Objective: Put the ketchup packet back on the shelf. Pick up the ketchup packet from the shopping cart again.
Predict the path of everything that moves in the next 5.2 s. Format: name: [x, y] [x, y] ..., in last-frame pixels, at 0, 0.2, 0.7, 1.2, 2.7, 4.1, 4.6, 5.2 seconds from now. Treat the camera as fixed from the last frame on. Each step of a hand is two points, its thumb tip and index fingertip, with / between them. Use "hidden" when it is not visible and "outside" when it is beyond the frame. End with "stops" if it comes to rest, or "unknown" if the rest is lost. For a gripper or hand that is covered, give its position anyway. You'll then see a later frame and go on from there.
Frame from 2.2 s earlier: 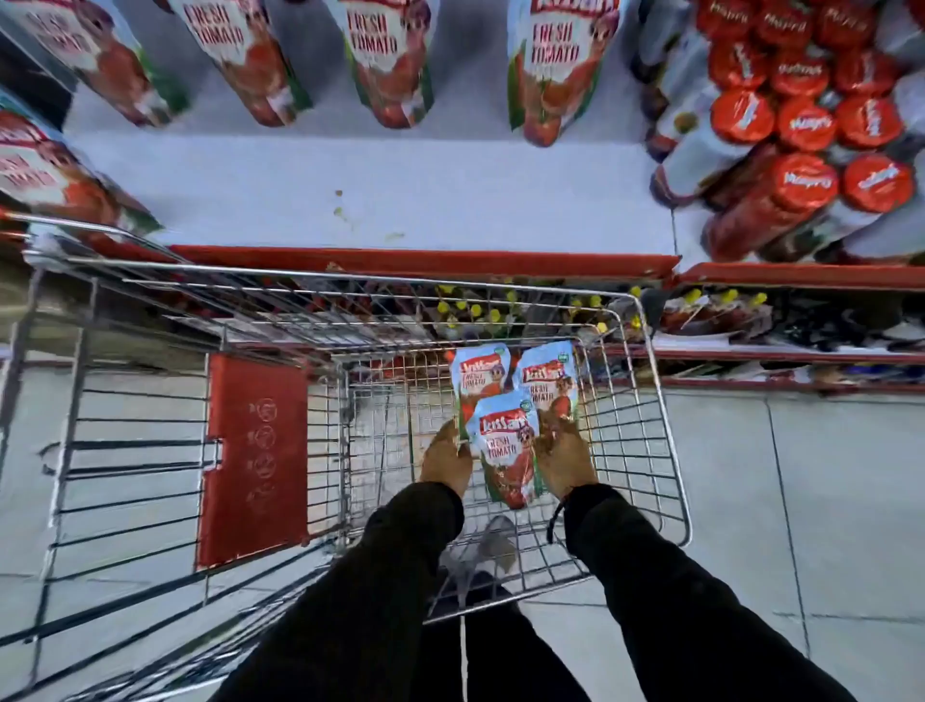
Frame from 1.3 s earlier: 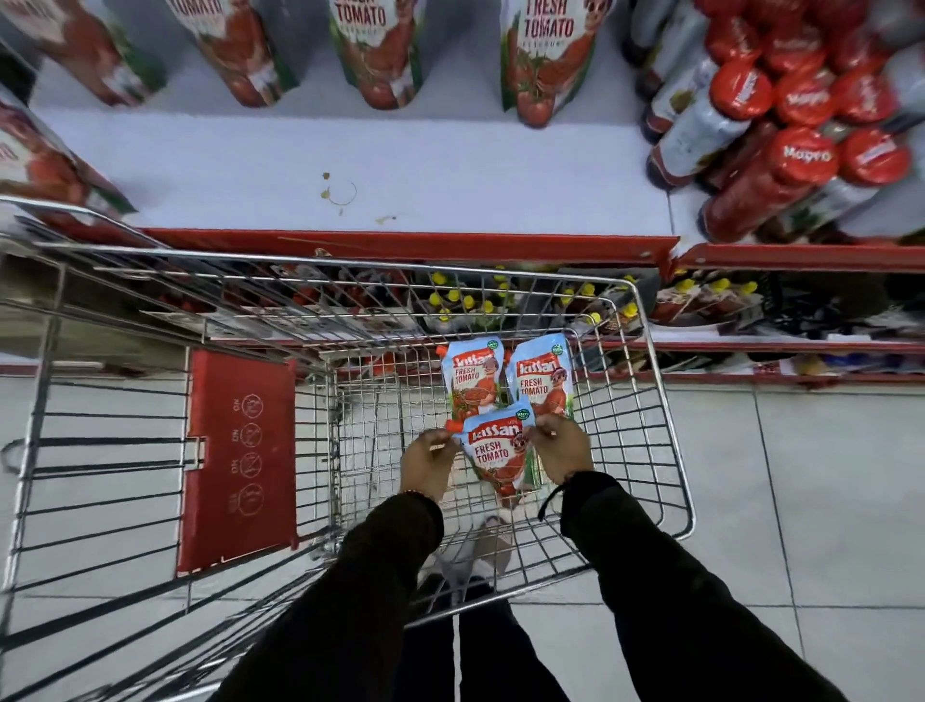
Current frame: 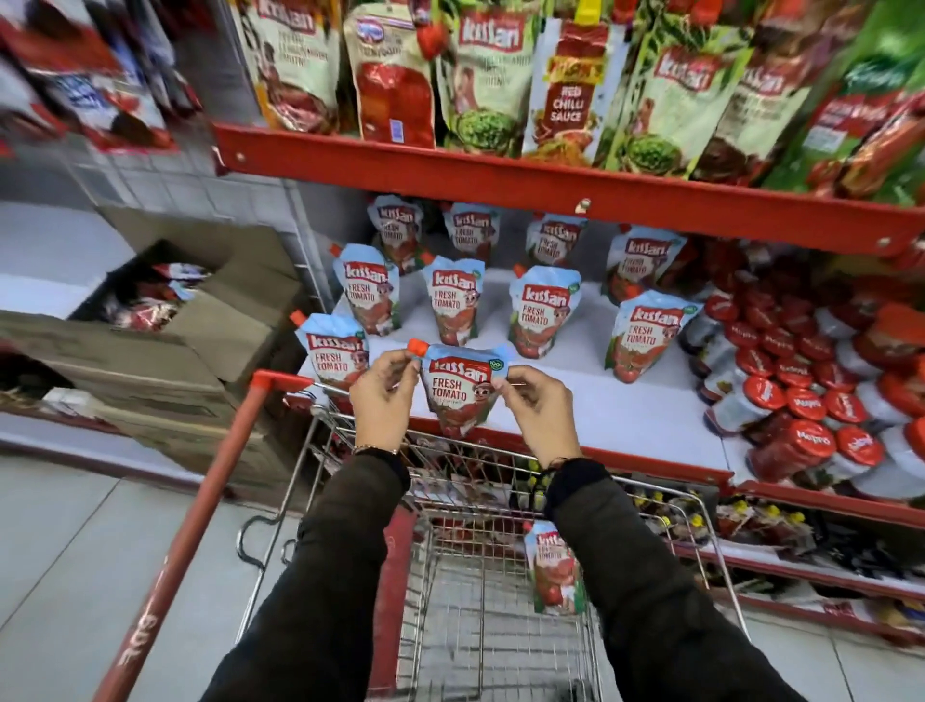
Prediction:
Kissan tomato ketchup pouch: [461, 386] [436, 373] [427, 378] [431, 380] [424, 376] stops
Kissan tomato ketchup pouch: hidden hidden hidden hidden [555, 562] [557, 553] [551, 504] [543, 394]
left hand: [415, 366]/[418, 360] [394, 349]/[395, 345] [386, 358]/[385, 357] [389, 359]/[388, 359] [522, 560]/[528, 559] [530, 543]/[523, 536] [516, 487]/[512, 478] [505, 377]/[503, 375]
right hand: [497, 383]/[497, 385] [468, 369]/[468, 370] [459, 372]/[458, 369] [464, 374]/[463, 372] [586, 551]/[580, 558] [592, 551]/[589, 547] [594, 508]/[595, 497] [581, 392]/[583, 381]

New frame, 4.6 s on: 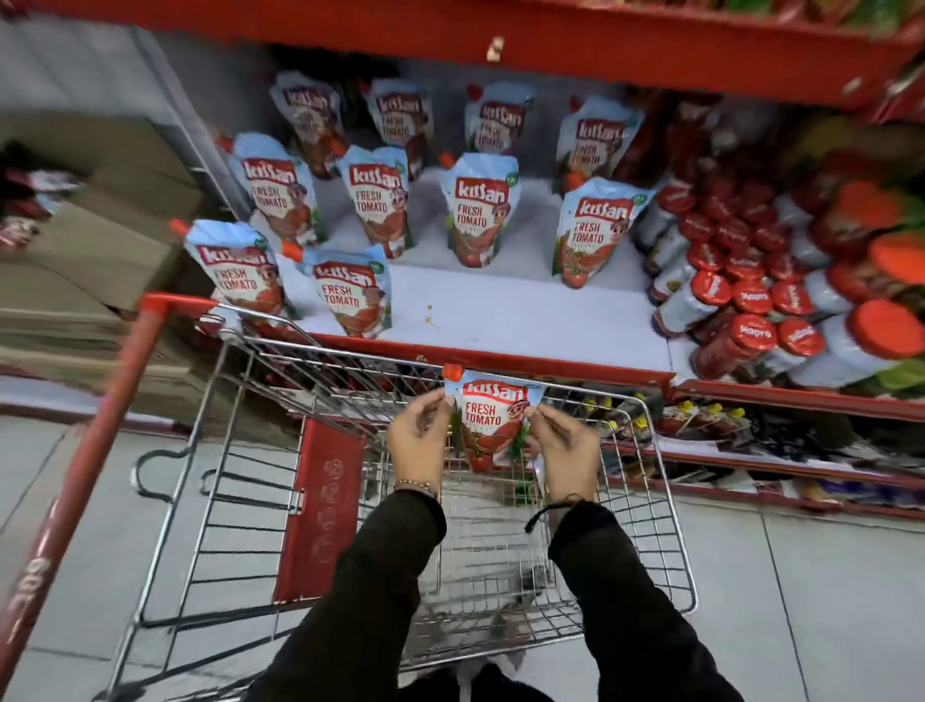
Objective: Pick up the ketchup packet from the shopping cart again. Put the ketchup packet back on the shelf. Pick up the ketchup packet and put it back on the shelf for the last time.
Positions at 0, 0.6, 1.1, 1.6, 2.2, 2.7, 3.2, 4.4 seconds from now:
Kissan tomato ketchup pouch: [488, 417] [476, 303] [477, 301] [477, 312] stops
left hand: [449, 402]/[446, 394] [431, 286]/[431, 285] [439, 283]/[438, 280] [433, 298]/[429, 292] [499, 416]/[493, 402] [534, 495]/[531, 489] [537, 490]/[538, 488] [534, 463]/[532, 459]
right hand: [529, 417]/[532, 407] [514, 298]/[515, 285] [516, 298]/[513, 285] [513, 310]/[512, 308] [560, 417]/[562, 398] [593, 478]/[595, 484] [576, 479]/[587, 486] [601, 472]/[603, 463]

